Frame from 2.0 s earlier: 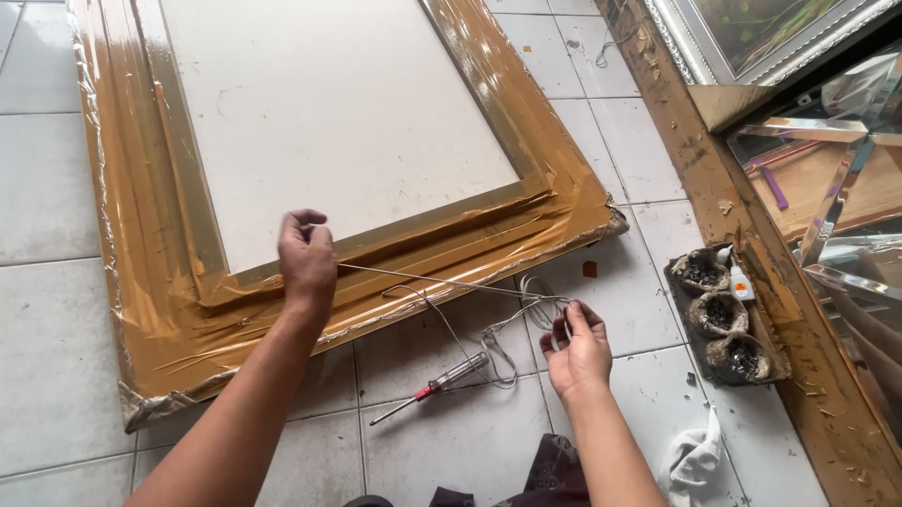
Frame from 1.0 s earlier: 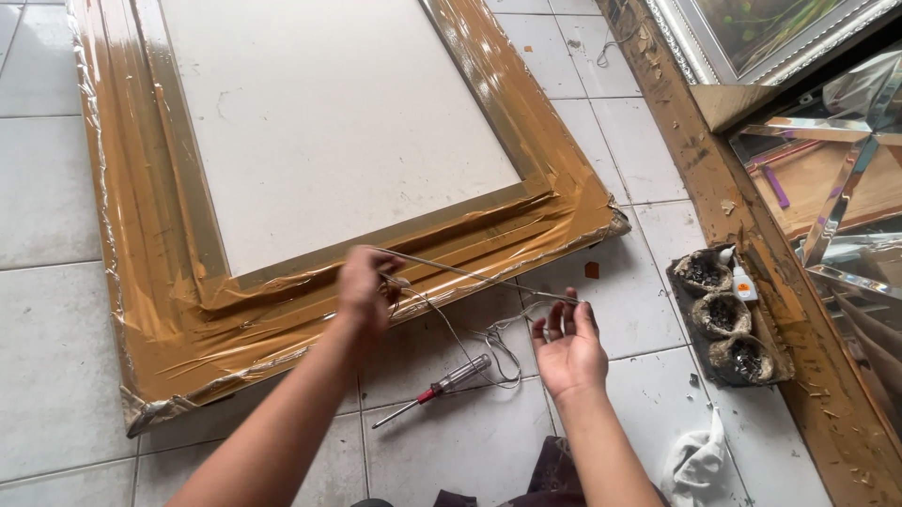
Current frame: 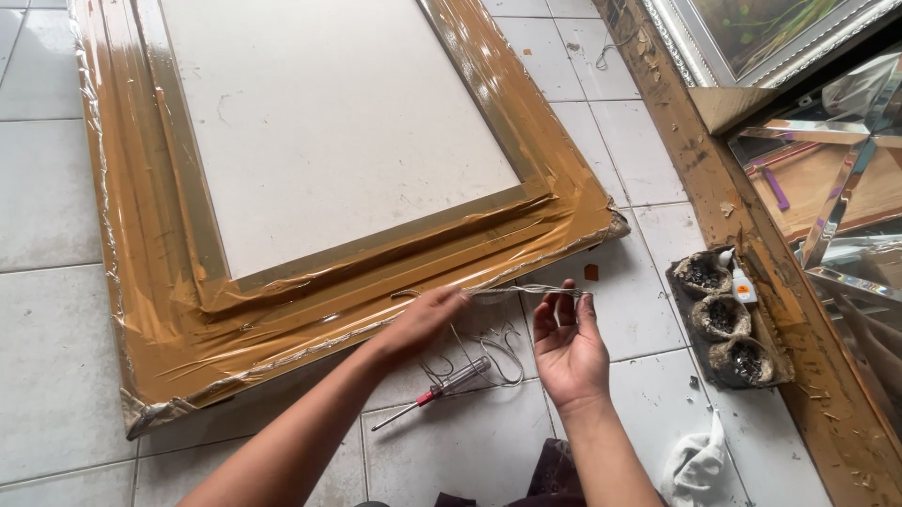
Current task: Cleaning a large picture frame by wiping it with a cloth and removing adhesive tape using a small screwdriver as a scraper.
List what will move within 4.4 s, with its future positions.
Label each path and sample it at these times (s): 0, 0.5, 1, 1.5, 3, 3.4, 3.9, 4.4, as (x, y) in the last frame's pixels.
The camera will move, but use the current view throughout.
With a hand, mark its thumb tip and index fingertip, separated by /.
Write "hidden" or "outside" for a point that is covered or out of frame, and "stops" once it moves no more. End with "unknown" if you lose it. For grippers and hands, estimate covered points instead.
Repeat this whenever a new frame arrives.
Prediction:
white string: (500, 303) (516, 296) (476, 293) (514, 299) (514, 294) (322, 234) (468, 296) (609, 307)
left hand: (466, 302)/(466, 316) (508, 333)/(490, 302) (363, 246)/(357, 262) (457, 263)/(431, 234) (421, 294)/(427, 289) (287, 203)/(291, 209) (489, 293)/(490, 299) (648, 329)/(653, 304)
right hand: (589, 296)/(584, 291) (589, 295)/(583, 290) (595, 305)/(594, 307) (598, 287)/(595, 286) (644, 306)/(640, 303) (616, 297)/(619, 300) (650, 335)/(649, 329) (602, 353)/(635, 276)

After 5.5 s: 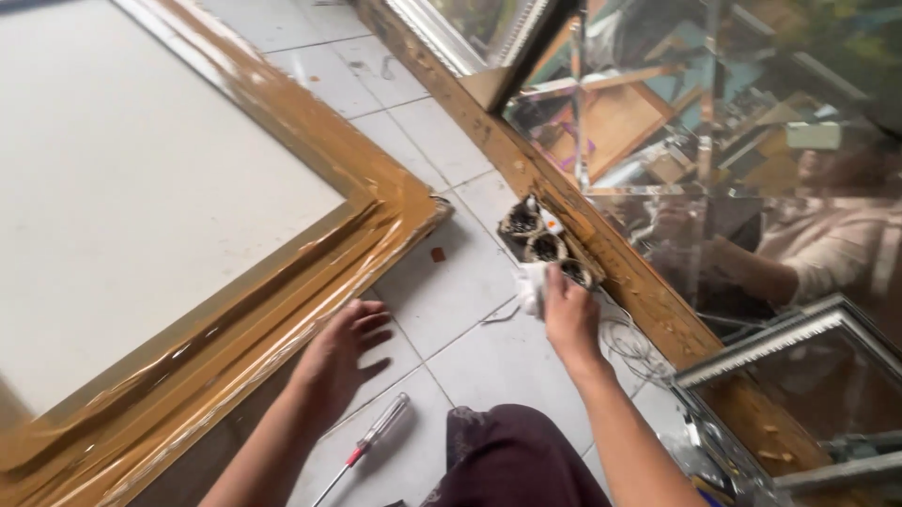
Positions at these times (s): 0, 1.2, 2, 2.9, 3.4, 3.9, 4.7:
white cloth: (534, 287) (195, 349) (206, 382) (158, 348) (281, 267) (297, 255) (30, 419)
left hand: (353, 303)/(386, 310) (116, 312)/(165, 379) (106, 343)/(92, 356) (70, 451)/(42, 421) outside (40, 362)/(10, 330) outside
right hand: (552, 269)/(540, 298) (226, 300)/(217, 335) (208, 334)/(252, 315) (112, 432)/(112, 375) (230, 297)/(255, 261) (267, 300)/(277, 267) (95, 468)/(65, 484)

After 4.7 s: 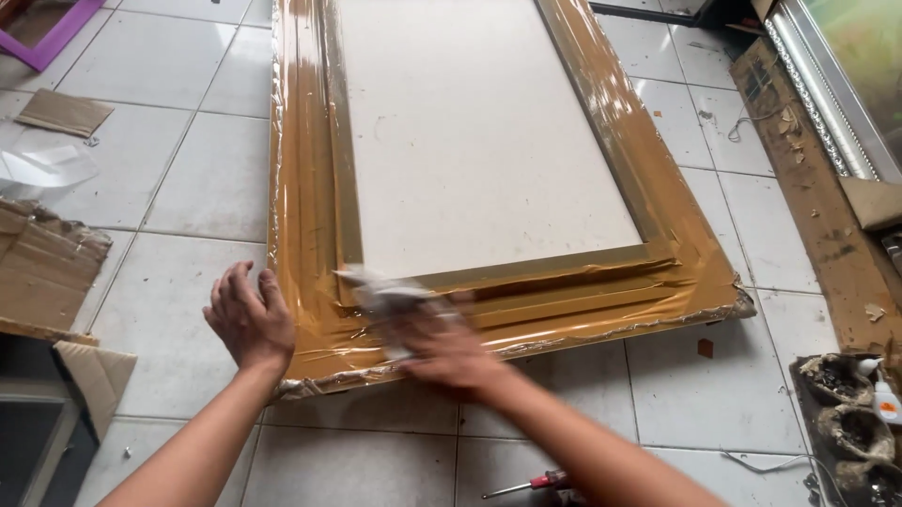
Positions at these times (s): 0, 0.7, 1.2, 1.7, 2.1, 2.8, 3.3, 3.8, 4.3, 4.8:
large taped picture frame: (472, 120) (472, 120) (472, 120) (483, 121) (454, 115) (447, 102) (441, 104) (477, 123) (470, 130) (482, 109)
white cloth: (392, 300) (293, 362) (598, 283) (495, 270) (641, 250) (575, 225) (587, 205) (587, 205) (587, 205) (433, 380)
left hand: (263, 271)/(255, 265) (243, 261)/(236, 253) (416, 297)/(389, 246) (449, 374)/(461, 283) (373, 366)/(404, 274) (471, 302)/(449, 252) (363, 313)/(365, 336) (338, 326)/(353, 366) (273, 264)/(265, 285) (439, 266)/(420, 243)
right hand: (407, 360)/(393, 361) (228, 450)/(244, 417) (557, 317)/(571, 281) (467, 318)/(463, 283) (624, 270)/(637, 247) (560, 255)/(563, 224) (509, 248)/(522, 244) (521, 293)/(527, 295) (456, 291)/(466, 289) (426, 385)/(409, 355)

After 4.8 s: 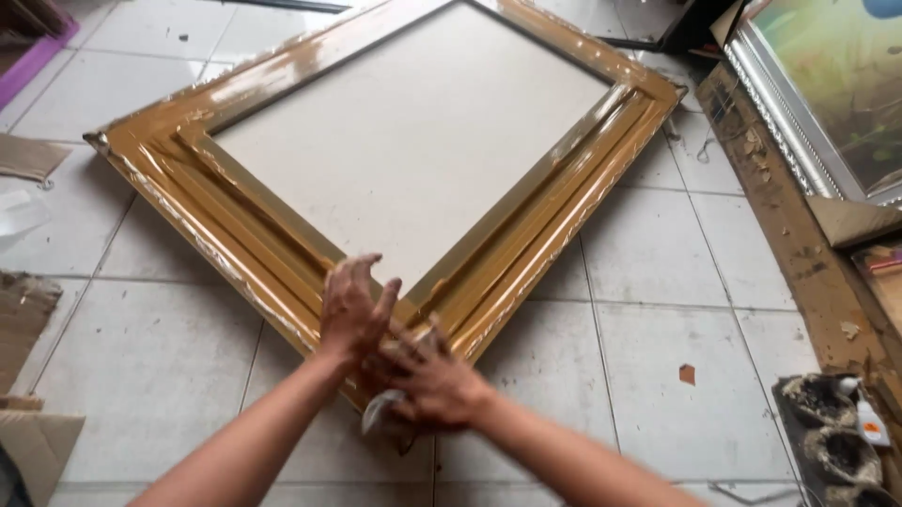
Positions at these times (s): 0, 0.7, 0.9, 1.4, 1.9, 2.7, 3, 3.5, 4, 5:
large taped picture frame: (420, 138) (420, 138) (420, 138) (420, 138) (408, 124) (427, 125) (457, 134) (429, 140) (429, 140) (421, 140)
white cloth: (388, 401) (350, 304) (444, 234) (476, 281) (475, 236) (423, 222) (456, 247) (377, 290) (426, 256) (374, 290)
left hand: (397, 281)/(379, 258) (299, 262)/(290, 248) (321, 274)/(309, 257) (351, 278)/(337, 260) (476, 387)/(436, 296) (248, 368)/(296, 299) (265, 349)/(265, 264) (332, 253)/(325, 235) (336, 265)/(314, 250) (309, 349)/(341, 252)
right hand: (383, 407)/(366, 374) (352, 284)/(340, 278) (437, 236)/(451, 225) (475, 325)/(465, 282) (460, 264)/(461, 226) (426, 215)/(444, 219) (455, 253)/(453, 236) (362, 328)/(360, 279) (395, 270)/(381, 255) (366, 317)/(381, 272)

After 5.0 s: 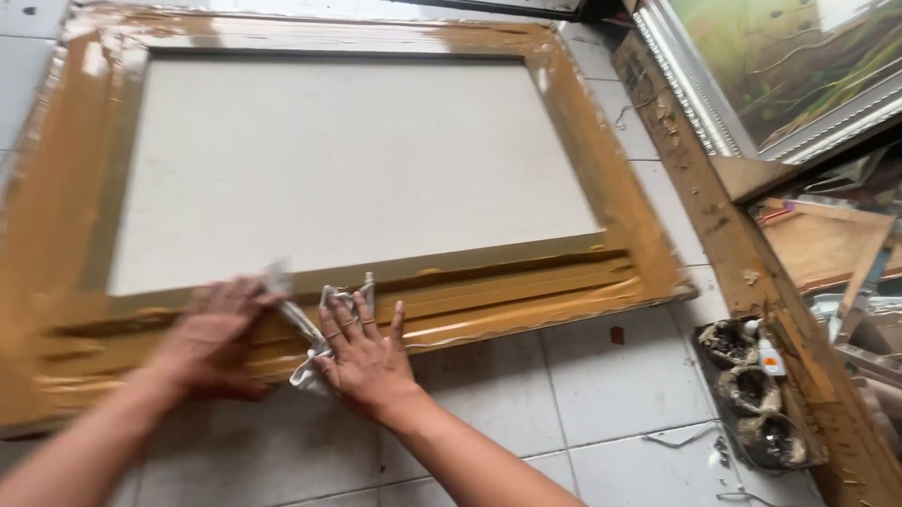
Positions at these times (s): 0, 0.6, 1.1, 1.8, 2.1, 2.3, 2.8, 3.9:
white cloth: (327, 327) (454, 296) (618, 276) (440, 282) (621, 226) (507, 241) (595, 269) (535, 280)
left hand: (264, 399)/(281, 289) (334, 308)/(297, 272) (344, 339)/(311, 290) (346, 349)/(312, 298) (348, 347)/(306, 292) (350, 348)/(303, 293) (338, 352)/(295, 298) (207, 314)/(226, 330)
right hand: (323, 357)/(331, 304) (445, 312)/(458, 278) (624, 288)/(636, 267) (470, 274)/(469, 238) (634, 238)/(641, 217) (487, 258)/(484, 241) (569, 310)/(571, 295) (509, 293)/(501, 288)

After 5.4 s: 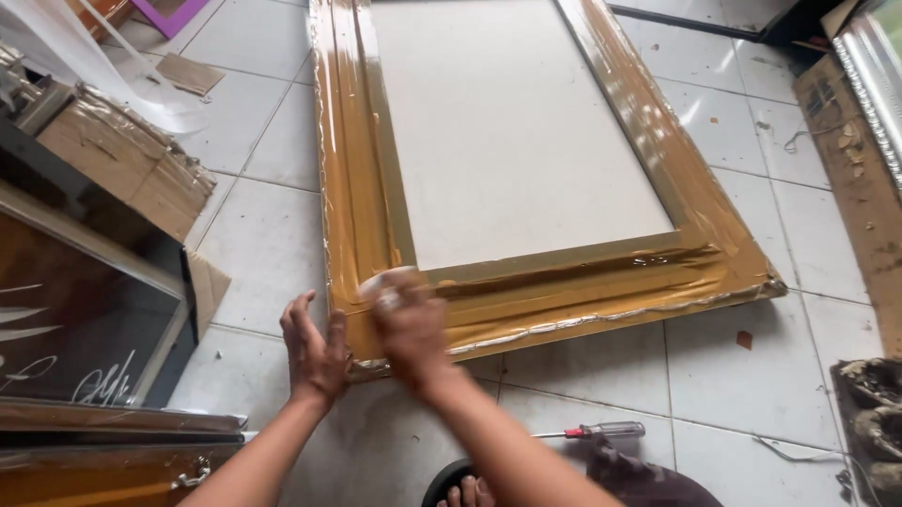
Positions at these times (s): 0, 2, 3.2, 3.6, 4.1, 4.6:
white cloth: (388, 286) (756, 242) (503, 308) (778, 253) (559, 281) (612, 252)
left hand: (345, 311)/(319, 288) (501, 318)/(490, 269) (494, 311)/(490, 269) (496, 310)/(493, 276) (495, 311)/(488, 274) (464, 358)/(475, 304)
right hand: (386, 305)/(380, 290) (742, 248)/(763, 247) (527, 328)/(521, 294) (771, 261)/(770, 269) (549, 315)/(560, 282) (630, 215)/(631, 230)

